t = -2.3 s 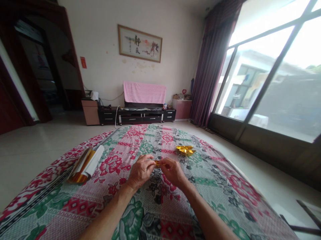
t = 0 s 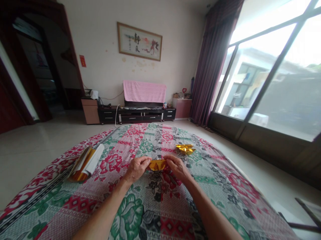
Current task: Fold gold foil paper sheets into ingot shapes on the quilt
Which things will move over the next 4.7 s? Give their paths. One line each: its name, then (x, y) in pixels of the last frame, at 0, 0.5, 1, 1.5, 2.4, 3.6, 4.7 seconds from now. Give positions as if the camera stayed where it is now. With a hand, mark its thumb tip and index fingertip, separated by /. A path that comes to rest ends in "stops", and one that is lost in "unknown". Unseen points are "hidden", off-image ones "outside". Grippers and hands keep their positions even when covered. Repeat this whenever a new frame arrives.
folded gold foil ingot: (157, 165) (158, 165) (159, 160) (160, 161) (155, 167) (156, 167) (158, 176)
left hand: (150, 160)/(152, 160) (152, 162)/(153, 161) (151, 162)/(155, 158) (152, 162)/(155, 162) (152, 172)/(153, 175) (149, 172)/(152, 175) (156, 172)/(158, 176)
right hand: (168, 160)/(163, 159) (166, 160)/(163, 159) (164, 161)/(163, 157) (164, 163)/(162, 161) (163, 171)/(162, 172) (164, 171)/(159, 167) (164, 163)/(159, 156)

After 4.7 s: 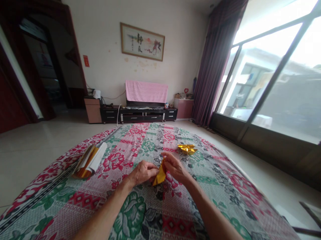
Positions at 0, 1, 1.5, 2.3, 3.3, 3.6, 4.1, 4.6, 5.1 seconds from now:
folded gold foil ingot: (160, 175) (159, 174) (160, 171) (161, 167) (168, 169) (169, 170) (158, 165) (159, 167) (160, 171)
left hand: (158, 171)/(160, 175) (156, 171)/(157, 175) (158, 172)/(157, 176) (157, 170)/(157, 174) (156, 165)/(162, 160) (157, 165)/(160, 165) (151, 164)/(154, 165) (151, 165)/(154, 165) (156, 167)/(158, 168)
right hand: (166, 163)/(162, 155) (160, 168)/(158, 156) (160, 168)/(158, 160) (162, 166)/(160, 163) (164, 165)/(159, 159) (164, 164)/(160, 162) (163, 163)/(161, 160) (163, 166)/(161, 165) (161, 167)/(158, 168)

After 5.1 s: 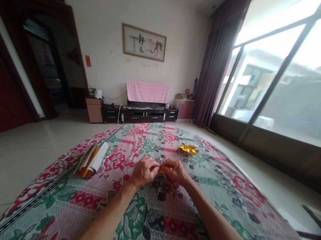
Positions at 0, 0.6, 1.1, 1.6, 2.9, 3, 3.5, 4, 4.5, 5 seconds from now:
folded gold foil ingot: (161, 171) (162, 172) (163, 172) (165, 168) (161, 169) (160, 168) (158, 165) (160, 168) (166, 163) (161, 169)
left hand: (157, 167)/(159, 169) (157, 167)/(158, 171) (155, 166)/(156, 170) (147, 160)/(149, 164) (157, 164)/(157, 168) (156, 164)/(157, 168) (154, 162)/(155, 167) (157, 165)/(157, 169) (148, 158)/(148, 161) (157, 165)/(160, 169)
right hand: (163, 168)/(159, 169) (166, 168)/(165, 171) (167, 168)/(167, 171) (171, 165)/(170, 169) (166, 166)/(164, 168) (166, 166)/(165, 168) (171, 161)/(170, 162) (164, 167)/(163, 168) (173, 162)/(172, 163) (165, 166)/(165, 168)

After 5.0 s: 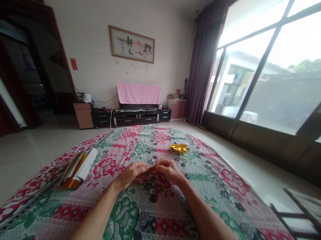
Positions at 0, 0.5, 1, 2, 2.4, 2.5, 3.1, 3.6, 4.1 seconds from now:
folded gold foil ingot: (152, 170) (153, 165) (151, 165) stops
left hand: (148, 166)/(151, 170) (147, 165)/(149, 166) (147, 163)/(148, 165) (143, 162)/(145, 163) (143, 162)/(144, 163) (143, 162)/(144, 163) (143, 165)/(146, 163) stops
right hand: (156, 167)/(156, 169) (160, 160)/(155, 162) (157, 163)/(153, 163) (156, 161)/(153, 162) (157, 163)/(152, 164) (157, 163)/(153, 165) (157, 163)/(153, 164) stops

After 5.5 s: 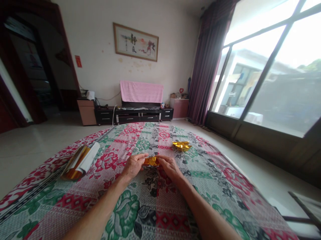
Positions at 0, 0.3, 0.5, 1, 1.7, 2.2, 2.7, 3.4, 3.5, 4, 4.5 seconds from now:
folded gold foil ingot: (151, 161) (151, 161) (151, 161) (152, 161) (152, 163) (153, 162) (152, 160) (151, 161) (151, 161) (154, 159) (173, 152)
left hand: (145, 159)/(148, 154) (145, 158)/(148, 153) (145, 158)/(148, 153) (145, 158)/(148, 153) (143, 160)/(147, 156) (145, 155)/(147, 157) (145, 155)/(147, 158) (144, 154)/(145, 159) (144, 154)/(145, 160) (148, 153)/(150, 156) (168, 155)/(169, 149)
right hand: (158, 158)/(153, 157) (157, 158)/(153, 158) (157, 158)/(153, 157) (157, 158)/(152, 158) (162, 158)/(160, 158) (162, 154)/(159, 159) (161, 154)/(158, 158) (160, 155)/(158, 160) (160, 155)/(158, 160) (164, 156)/(161, 156) (184, 149)/(180, 149)

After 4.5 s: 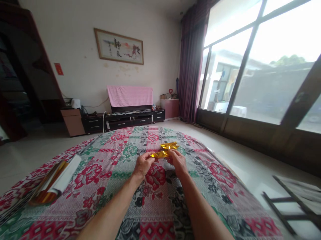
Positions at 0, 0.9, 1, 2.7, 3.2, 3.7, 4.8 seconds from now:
folded gold foil ingot: (160, 155) (173, 151) (173, 151) (173, 151) (173, 150) (173, 151) (169, 153)
left hand: (154, 158)/(156, 153) (167, 154)/(167, 150) (167, 155)/(168, 150) (167, 154)/(167, 149) (167, 154)/(166, 149) (164, 154)/(163, 149) (73, 167)/(82, 160)
right hand: (170, 151)/(167, 150) (182, 150)/(180, 151) stops

